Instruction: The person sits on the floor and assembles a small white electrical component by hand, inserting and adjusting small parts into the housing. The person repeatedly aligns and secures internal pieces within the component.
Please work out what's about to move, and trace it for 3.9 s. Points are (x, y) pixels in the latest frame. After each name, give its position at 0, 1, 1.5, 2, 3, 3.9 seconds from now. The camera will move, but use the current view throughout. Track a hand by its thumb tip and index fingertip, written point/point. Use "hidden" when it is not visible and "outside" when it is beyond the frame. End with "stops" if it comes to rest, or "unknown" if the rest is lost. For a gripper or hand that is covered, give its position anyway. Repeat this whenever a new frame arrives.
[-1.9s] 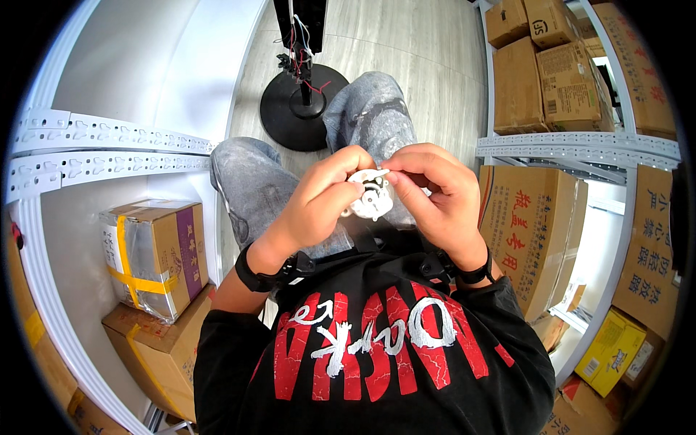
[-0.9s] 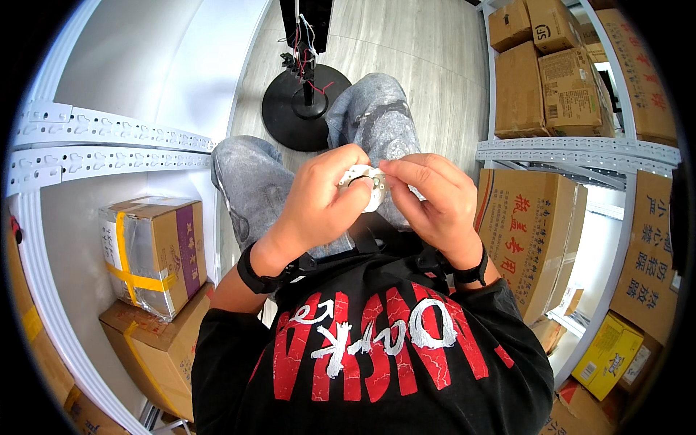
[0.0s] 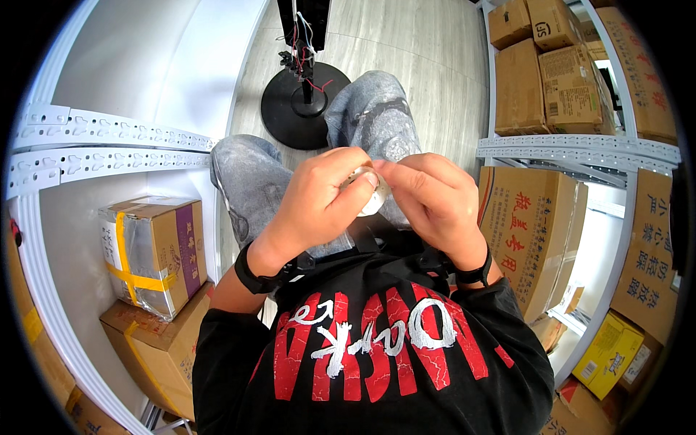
right hand: (393, 184)/(384, 166) (395, 191)/(380, 171) (391, 188)/(380, 171) (388, 183)/(384, 170) (385, 185)/(391, 177) (385, 181)/(395, 174)

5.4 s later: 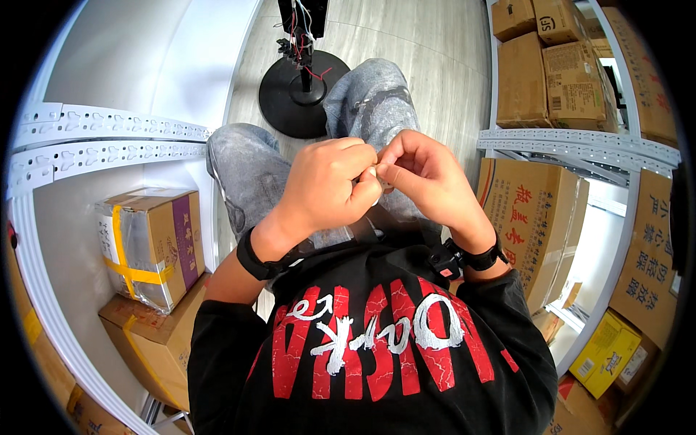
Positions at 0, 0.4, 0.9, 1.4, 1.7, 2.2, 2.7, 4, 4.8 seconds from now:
round white plastic switch housing: (376, 181) (377, 181) (377, 181) (371, 179) (369, 180) (362, 161) (366, 151) (367, 151) (365, 158)
left hand: (370, 172)/(359, 174) (371, 171)/(360, 174) (365, 167)/(363, 168) (364, 161)/(356, 167) (360, 160)/(359, 162) (332, 148)/(365, 144) (359, 163)/(371, 135) (365, 160)/(377, 139) (368, 172)/(372, 147)
right hand: (380, 170)/(386, 168) (379, 167)/(389, 169) (378, 164)/(389, 164) (379, 170)/(382, 160) (379, 171)/(384, 167) (390, 161)/(385, 143) (396, 155)/(396, 142) (395, 160)/(397, 148) (391, 160)/(392, 151)

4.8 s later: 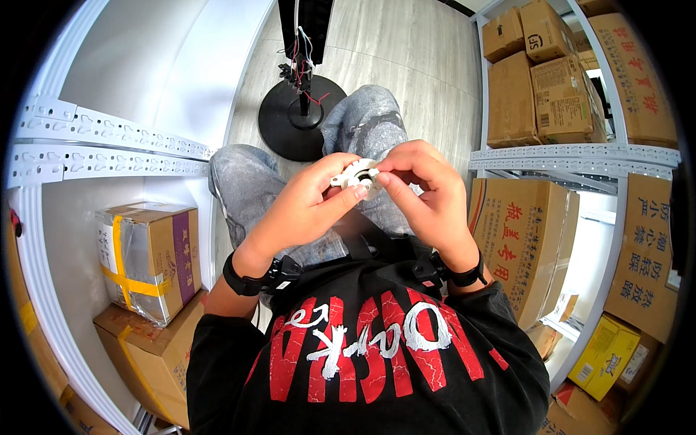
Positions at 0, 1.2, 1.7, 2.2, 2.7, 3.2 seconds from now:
round white plastic switch housing: (360, 177) (356, 212) (376, 219) (389, 226) (415, 216) (436, 214)
left hand: (362, 190)/(366, 167) (347, 195)/(362, 201) (367, 199)/(385, 205) (378, 205)/(395, 214) (418, 193)/(427, 205) (445, 188)/(446, 208)
right hand: (383, 179)/(384, 171) (397, 211)/(386, 204) (416, 218)/(406, 214) (431, 222)/(419, 221) (456, 220)/(447, 221) (476, 220)/(463, 220)

